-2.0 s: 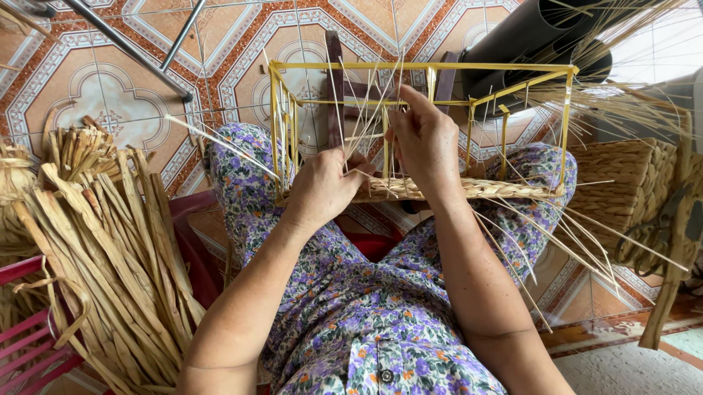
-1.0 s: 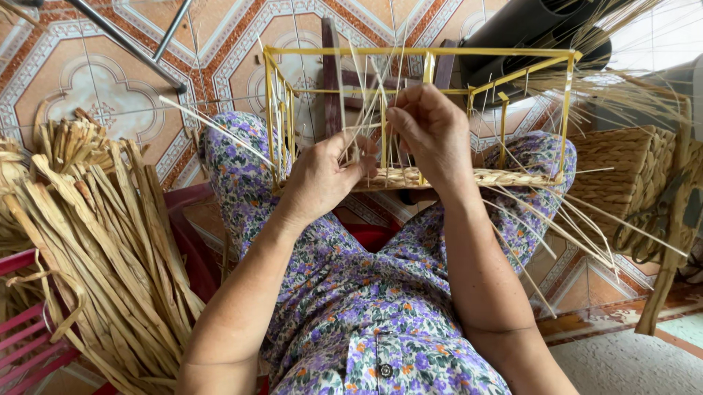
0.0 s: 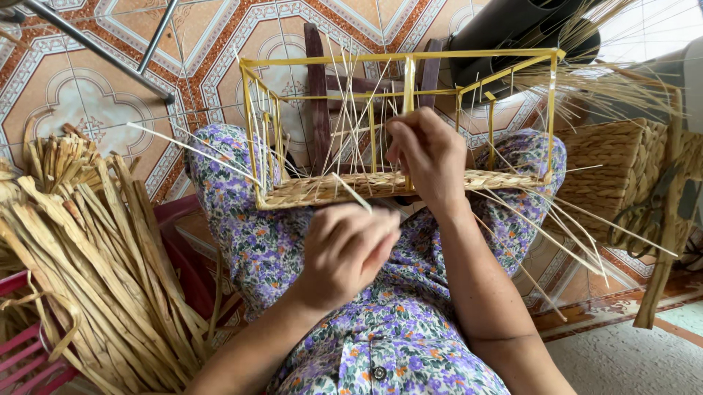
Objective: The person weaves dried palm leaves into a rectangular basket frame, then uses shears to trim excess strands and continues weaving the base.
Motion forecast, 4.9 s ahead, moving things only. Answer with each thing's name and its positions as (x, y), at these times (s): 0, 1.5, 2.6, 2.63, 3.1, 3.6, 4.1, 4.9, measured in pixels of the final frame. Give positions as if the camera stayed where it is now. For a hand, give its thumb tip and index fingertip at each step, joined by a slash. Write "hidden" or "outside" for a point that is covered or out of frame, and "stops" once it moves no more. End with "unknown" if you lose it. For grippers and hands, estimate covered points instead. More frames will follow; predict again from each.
yellow wire basket frame with woven base: (401, 137) (401, 132) (387, 128) (389, 129) (393, 130) (392, 127) (383, 132) (386, 134)
left hand: (401, 238)/(389, 218) (410, 228)/(423, 209) (420, 181)/(411, 167) (421, 180)/(411, 167) (424, 164)/(418, 158) (437, 181)/(427, 179) (407, 167)/(411, 169) (427, 164)/(419, 154)
right hand: (396, 124)/(391, 125) (386, 78)/(409, 29) (427, 82)/(423, 100) (427, 82)/(423, 99) (493, 191)/(482, 195) (450, 187)/(457, 164) (428, 135)/(436, 110) (461, 173)/(471, 151)

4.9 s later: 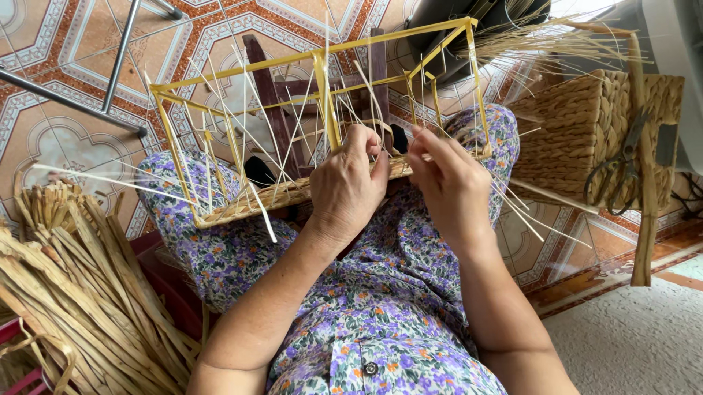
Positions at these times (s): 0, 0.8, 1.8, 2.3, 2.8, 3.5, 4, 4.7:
yellow wire basket frame with woven base: (330, 129) (326, 125) (323, 130) (322, 130) (325, 121) (321, 127) (318, 126) (317, 119)
left hand: (382, 152)/(370, 144) (399, 158)/(393, 156) (399, 149)/(386, 138) (414, 158)/(403, 159) (421, 160)/(412, 158) (395, 110)/(400, 126) (411, 135)/(405, 136) (428, 150)/(424, 145)
right hand: (410, 156)/(415, 132) (407, 96)/(395, 92) (415, 99)/(414, 99) (395, 77)/(394, 86) (448, 135)/(438, 133) (487, 144)/(480, 136) (407, 76)/(405, 73) (455, 89)/(445, 79)

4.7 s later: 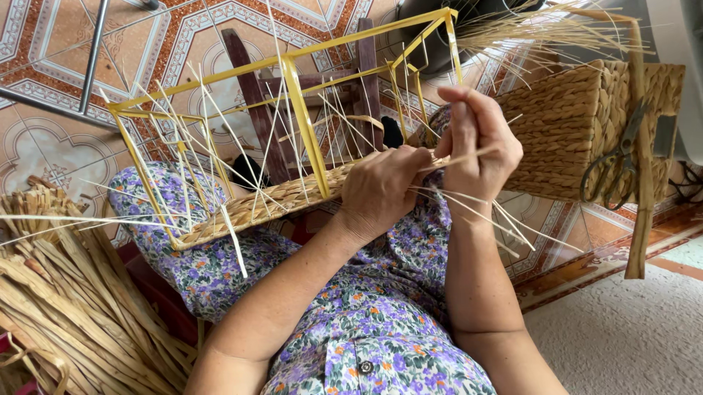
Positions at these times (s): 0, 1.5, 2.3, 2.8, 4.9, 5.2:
left hand: (428, 165)/(424, 160) (423, 147)/(413, 139) (411, 125)/(419, 130) (409, 123)/(418, 130) (200, 201)/(211, 184) (234, 258)/(229, 212)
right hand: (459, 102)/(447, 90) (409, 78)/(413, 93) (439, 128)/(457, 120) (442, 86)/(453, 91) (448, 171)/(434, 150) (440, 181)/(428, 168)

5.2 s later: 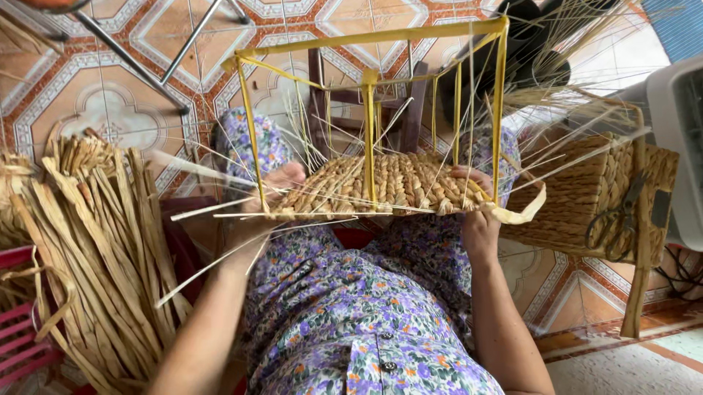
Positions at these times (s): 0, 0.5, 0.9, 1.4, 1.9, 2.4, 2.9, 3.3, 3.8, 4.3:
yellow wire basket frame with woven base: (371, 143) (398, 146) (429, 142) (413, 133) (409, 115) (420, 107) (414, 103) (411, 115) (412, 114) (401, 114)
left hand: (282, 218)/(284, 182) (281, 270)/(282, 249) (315, 249)/(303, 222) (341, 206)/(338, 191) (330, 194)/(322, 180) (363, 133)/(362, 128) (422, 164)/(405, 140) (438, 131)/(437, 144) (439, 127)/(443, 116) (352, 134)/(349, 134)
right hand: (469, 203)/(460, 190) (480, 190)/(475, 176) (486, 197)/(489, 189) (394, 239)/(419, 187) (352, 196)/(362, 182) (386, 104)/(389, 85) (409, 37)/(394, 50) (568, 133)/(573, 117) (435, 162)/(458, 90) (463, 103)/(457, 64)

